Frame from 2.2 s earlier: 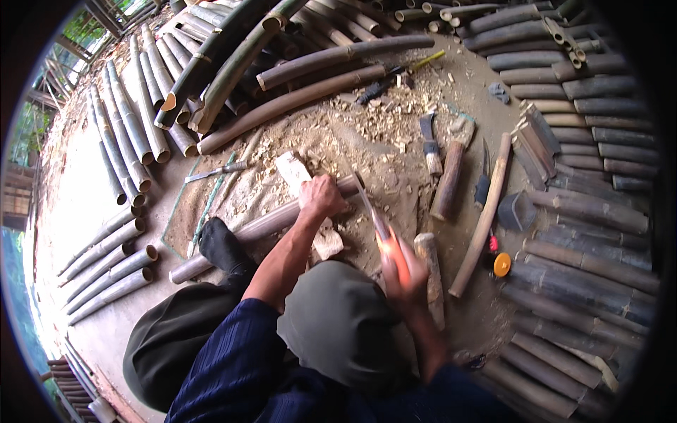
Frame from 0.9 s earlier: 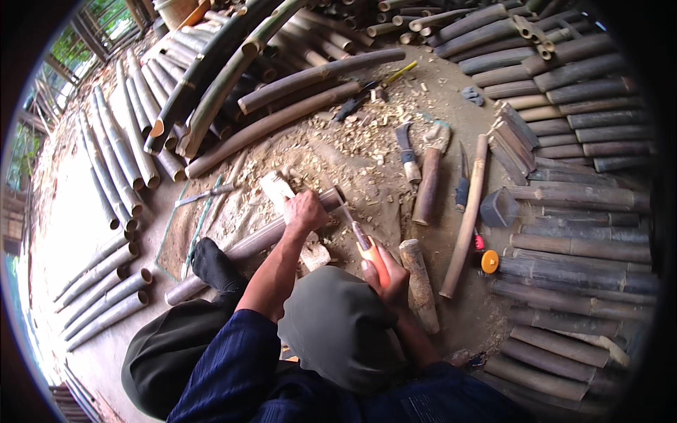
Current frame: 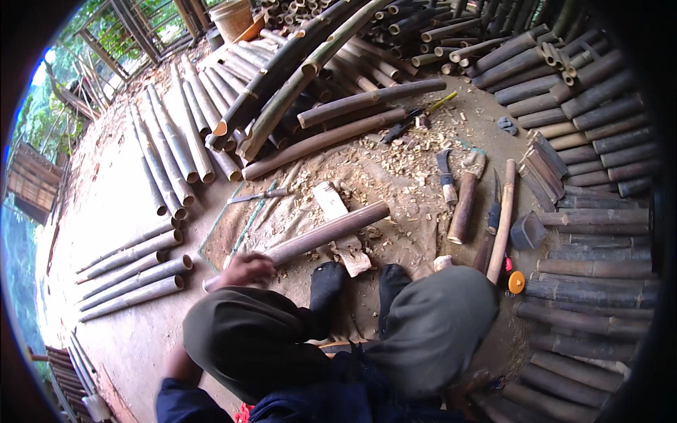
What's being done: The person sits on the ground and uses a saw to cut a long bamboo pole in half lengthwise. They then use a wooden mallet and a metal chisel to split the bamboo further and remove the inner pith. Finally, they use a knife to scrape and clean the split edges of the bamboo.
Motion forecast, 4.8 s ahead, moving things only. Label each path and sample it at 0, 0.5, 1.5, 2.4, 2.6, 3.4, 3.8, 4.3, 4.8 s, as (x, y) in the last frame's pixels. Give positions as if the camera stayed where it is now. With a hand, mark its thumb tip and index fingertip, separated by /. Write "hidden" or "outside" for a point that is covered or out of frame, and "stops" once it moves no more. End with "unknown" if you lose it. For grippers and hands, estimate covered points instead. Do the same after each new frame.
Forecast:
brown bamboo pole: (299, 244) (307, 255) (369, 225) (381, 232) (379, 233) (382, 223) stops
notched wooden support block: (342, 227) (346, 228) (357, 189) (392, 189) (379, 186) stops
pale wooden log mallet: (443, 264) (443, 264) (443, 264) (449, 281) (451, 276) (473, 259) (433, 214) (421, 224) (422, 225)
metal chisel with wooden handle: (260, 196) (260, 196) (260, 196) (260, 196) (260, 196) (260, 196) (273, 177) (380, 119) (390, 136)
left hand: (266, 261)/(271, 262) (288, 247)/(291, 251) (376, 243)/(370, 238) (360, 200)/(352, 172) (384, 231)/(367, 224) (342, 211)/(341, 202) (283, 182)/(276, 173) (400, 112)/(400, 113) (412, 136)/(410, 142)
right hand: (468, 325)/(481, 314) (350, 279)/(370, 250) (400, 194)/(399, 165) (440, 295)/(461, 277) (442, 286)/(460, 272) (452, 271)/(472, 257) (425, 240)/(450, 225) (416, 258)/(439, 235) (418, 259)/(439, 235)

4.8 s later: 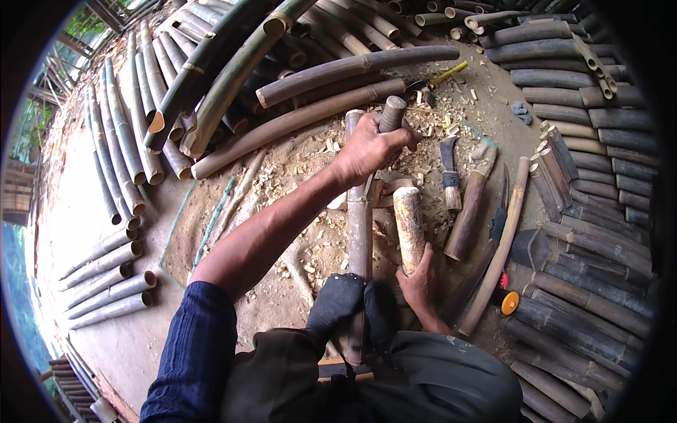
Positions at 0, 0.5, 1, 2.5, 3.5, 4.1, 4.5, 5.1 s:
pale wooden log mallet: (410, 237) (410, 237) (411, 237) (406, 99) (440, 113) (546, 101) (530, 160) (506, 205)
metal chisel with wooden handle: (382, 143) (384, 149) (378, 149) (373, 146) (370, 154) (382, 150) (377, 171) (427, 160)
left hand: (415, 137)/(409, 144) (426, 143)/(414, 154) (423, 142)/(409, 155) (398, 136)/(394, 144) (380, 142)/(377, 147) (370, 138)/(372, 143) (367, 160)/(365, 168) (458, 167)/(433, 176)
right hand: (402, 268)/(429, 242) (402, 268)/(428, 243) (402, 268)/(429, 242) (446, 141)/(433, 85) (466, 179)/(470, 118) (505, 136)/(520, 111) (503, 206)/(515, 169) (494, 228)/(488, 217)

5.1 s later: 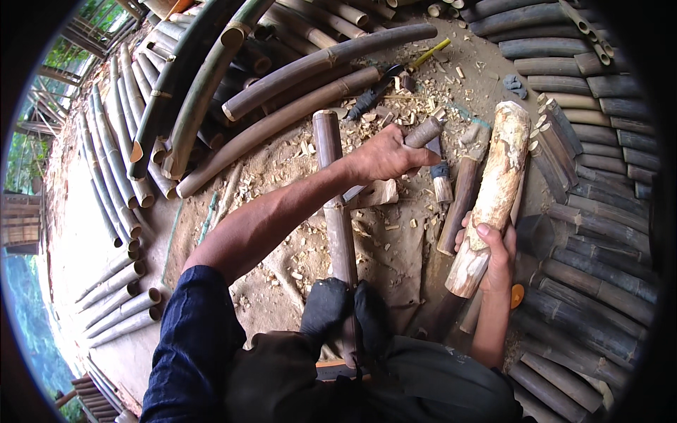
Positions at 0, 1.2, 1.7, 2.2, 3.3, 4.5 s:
pale wooden log mallet: (493, 199) (488, 200) (445, 124) (455, 109) (524, 173) (535, 45)
metal chisel with wooden handle: (394, 157) (388, 163) (367, 151) (364, 150) (360, 115) (364, 127)
left hand: (437, 159)/(412, 171) (427, 175)/(409, 177) (388, 170)/(403, 160) (394, 149)/(394, 156) (400, 101)/(382, 115) (392, 136)/(404, 131)
right hand: (484, 224)/(479, 211) (482, 225)/(474, 209) (461, 156)/(483, 103) (467, 150)/(471, 100) (527, 199)/(510, 182) (527, 70)/(530, 50)

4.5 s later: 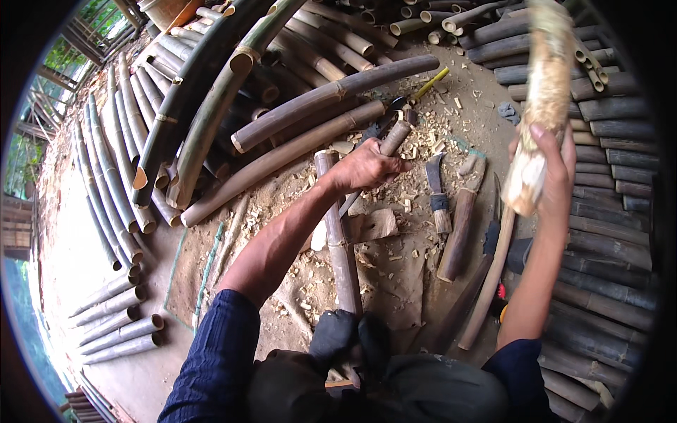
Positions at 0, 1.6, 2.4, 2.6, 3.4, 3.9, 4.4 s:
brown bamboo pole: (343, 258) (343, 258) (343, 258) (343, 258) (342, 262) (345, 278) (344, 267)
pale wooden log mallet: (544, 106) (467, 217) (386, 59) (339, 145) (400, 221) stops
metal chisel with wooden handle: (373, 167) (280, 210) (327, 197) (329, 196) (288, 211) (259, 272) (287, 259)
left hand: (400, 176)/(411, 171) (255, 174)/(277, 189) (342, 167)/(343, 190) (344, 169)/(344, 188) (270, 181)/(269, 198) (276, 270)/(270, 273) (304, 259)/(296, 260)
right hand: (533, 129)/(534, 100) (462, 255)/(467, 214) (380, 174)/(387, 59) (384, 203)/(382, 128) (326, 185)/(340, 184) (337, 217)/(348, 210) (336, 153)/(336, 152)

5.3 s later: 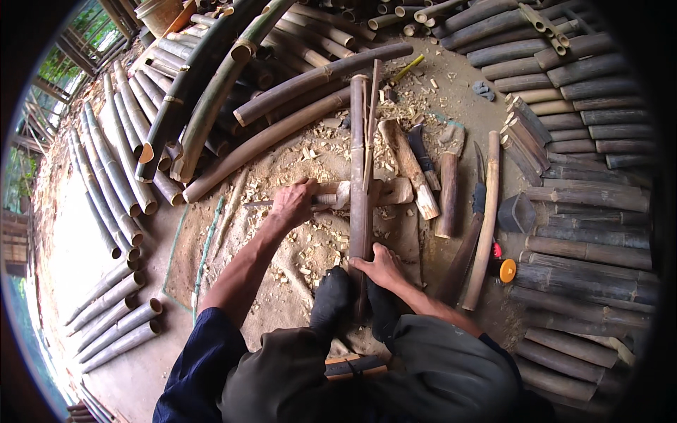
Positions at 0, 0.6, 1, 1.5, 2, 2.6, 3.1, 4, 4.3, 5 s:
pale wooden log mallet: (409, 167) (409, 164) (421, 165) (486, 102) (413, 30) (485, 96) (503, 178) (497, 186) (559, 155) (563, 135)
metal chisel with wooden handle: (291, 201) (274, 165) (307, 176) (337, 158) (371, 153) (382, 233) (396, 139) (402, 158) (398, 164) (414, 163)
left hand: (318, 207)/(312, 193) (288, 143)/(293, 141) (287, 146)/(302, 150) (350, 129)/(355, 149) (402, 137)/(391, 153) (403, 218)/(388, 228) (430, 133)/(418, 137) (441, 154)/(429, 161) (429, 165)/(422, 169) (425, 157)/(415, 155)
right hand: (350, 262)/(371, 254) (424, 210)/(434, 185) (431, 197)/(434, 180) (492, 163)/(487, 127) (452, 89)/(437, 9) (494, 187)/(492, 122) (497, 203)/(481, 188) (495, 205)/(478, 194) (562, 178)/(546, 154) (566, 141)/(549, 129)

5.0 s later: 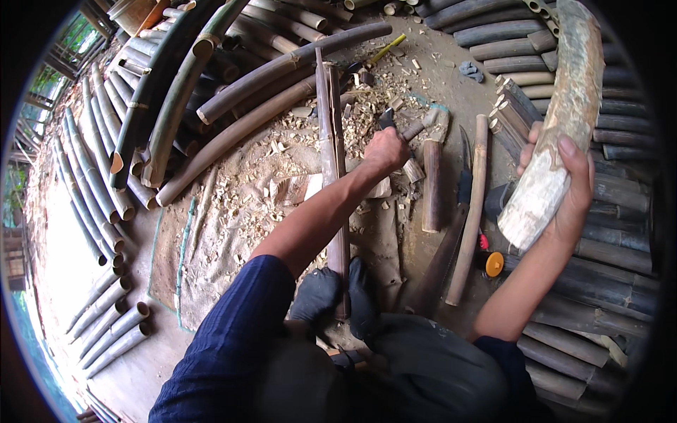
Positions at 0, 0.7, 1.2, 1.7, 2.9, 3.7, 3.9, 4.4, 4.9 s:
pale wooden log mallet: (561, 129) (522, 175) (548, 161) (497, 143) (463, 193) (502, 180) (416, 202) (435, 189) (471, 182)
metal chisel with wooden handle: (391, 151) (380, 199) (376, 200) (374, 201) (374, 239) (380, 245) (371, 243) (374, 254) (267, 189)
left hand: (403, 145)/(393, 142) (418, 194)/(403, 207) (410, 207)/(399, 211) (408, 203)/(397, 204) (406, 243)/(396, 254) (409, 250)/(396, 258) (396, 246)/(391, 251) (400, 262)/(393, 264) (236, 152)/(264, 151)
right hand: (563, 138)/(543, 119) (514, 211)/(505, 181) (520, 187)/(522, 161) (483, 176)/(491, 142) (454, 235)/(459, 193) (478, 233)/(496, 186) (434, 250)/(443, 189) (455, 250)/(454, 190) (464, 223)/(470, 184)

